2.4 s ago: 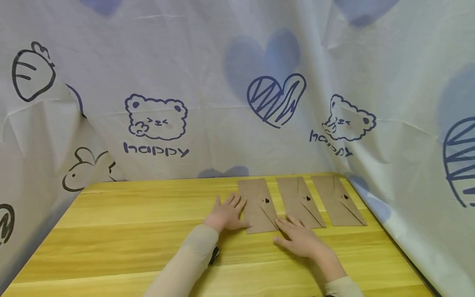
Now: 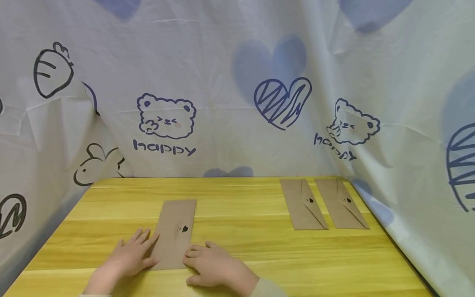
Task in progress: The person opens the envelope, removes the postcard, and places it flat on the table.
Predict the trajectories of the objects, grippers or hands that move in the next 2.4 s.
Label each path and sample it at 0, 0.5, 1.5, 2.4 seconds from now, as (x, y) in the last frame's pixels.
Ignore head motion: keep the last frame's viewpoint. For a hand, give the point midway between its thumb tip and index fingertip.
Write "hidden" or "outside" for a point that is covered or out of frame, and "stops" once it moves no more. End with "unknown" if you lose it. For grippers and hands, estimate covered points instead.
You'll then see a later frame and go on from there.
brown paper envelope: (174, 233) (157, 235) (126, 243) (106, 243)
left hand: (163, 240) (147, 245) (113, 253) (93, 256)
right hand: (185, 265) (167, 268) (133, 279) (110, 278)

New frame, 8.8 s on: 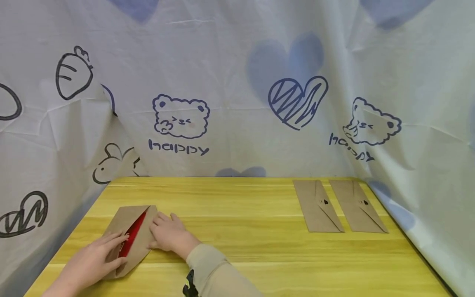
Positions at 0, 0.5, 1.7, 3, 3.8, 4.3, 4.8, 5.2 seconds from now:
brown paper envelope: (123, 236) (124, 234) (121, 236) (121, 237) (119, 236) (118, 236) (111, 239) (109, 241)
red postcard with white characters: (132, 234) (132, 234) (134, 236) (141, 236) (140, 234) (141, 235) (147, 235) (153, 237)
left hand: (134, 243) (130, 239) (132, 241) (133, 243) (134, 242) (134, 242) (126, 244) (120, 247)
right hand: (151, 233) (147, 232) (141, 241) (155, 233) (156, 209) (158, 209) (166, 210) (172, 211)

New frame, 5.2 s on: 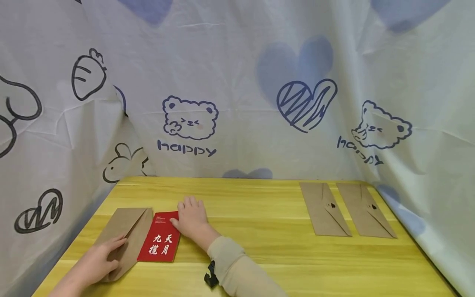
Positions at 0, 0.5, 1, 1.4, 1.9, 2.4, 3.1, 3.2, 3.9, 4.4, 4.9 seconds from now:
brown paper envelope: (119, 238) (115, 241) (110, 243) (108, 244) stops
red postcard with white characters: (161, 236) (165, 240) (166, 245) (161, 246) stops
left hand: (129, 245) (125, 247) (121, 249) (121, 249) (120, 244) (132, 218) (183, 200) (192, 200) (249, 200) unknown
right hand: (179, 211) (181, 216) (182, 220) (179, 222) (178, 223) (184, 213) (230, 197) (238, 198) (288, 198) (313, 200) (325, 206)

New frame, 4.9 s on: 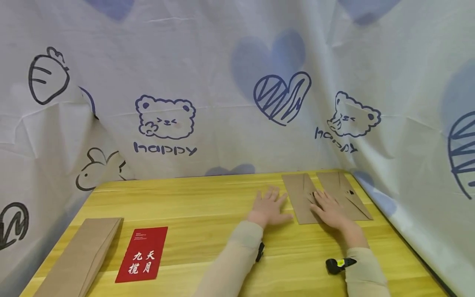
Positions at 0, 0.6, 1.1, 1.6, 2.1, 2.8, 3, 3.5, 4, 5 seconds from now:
brown paper envelope: (304, 198) (304, 199) (300, 201) (288, 204) (274, 207) (253, 217) (247, 220) (233, 229) (222, 235) (200, 244)
left hand: (286, 201) (295, 207) (289, 209) (277, 211) (263, 215) (243, 225) (237, 229) (221, 240) (209, 248) (189, 258)
right hand: (306, 196) (307, 200) (304, 205) (293, 208) (280, 212) (262, 223) (256, 227) (243, 236) (234, 242) (215, 251)

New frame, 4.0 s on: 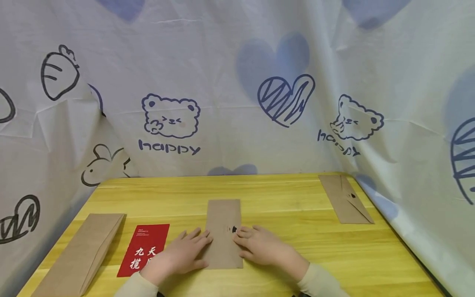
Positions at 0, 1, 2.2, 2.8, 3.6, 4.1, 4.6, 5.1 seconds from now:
brown paper envelope: (223, 233) (202, 241) stops
left hand: (211, 246) (190, 255) (184, 256) (186, 255) (185, 255) (185, 254) (193, 258) (210, 263)
right hand: (234, 241) (216, 249) (200, 224) (202, 226) (219, 223) (224, 233) (224, 231) unknown

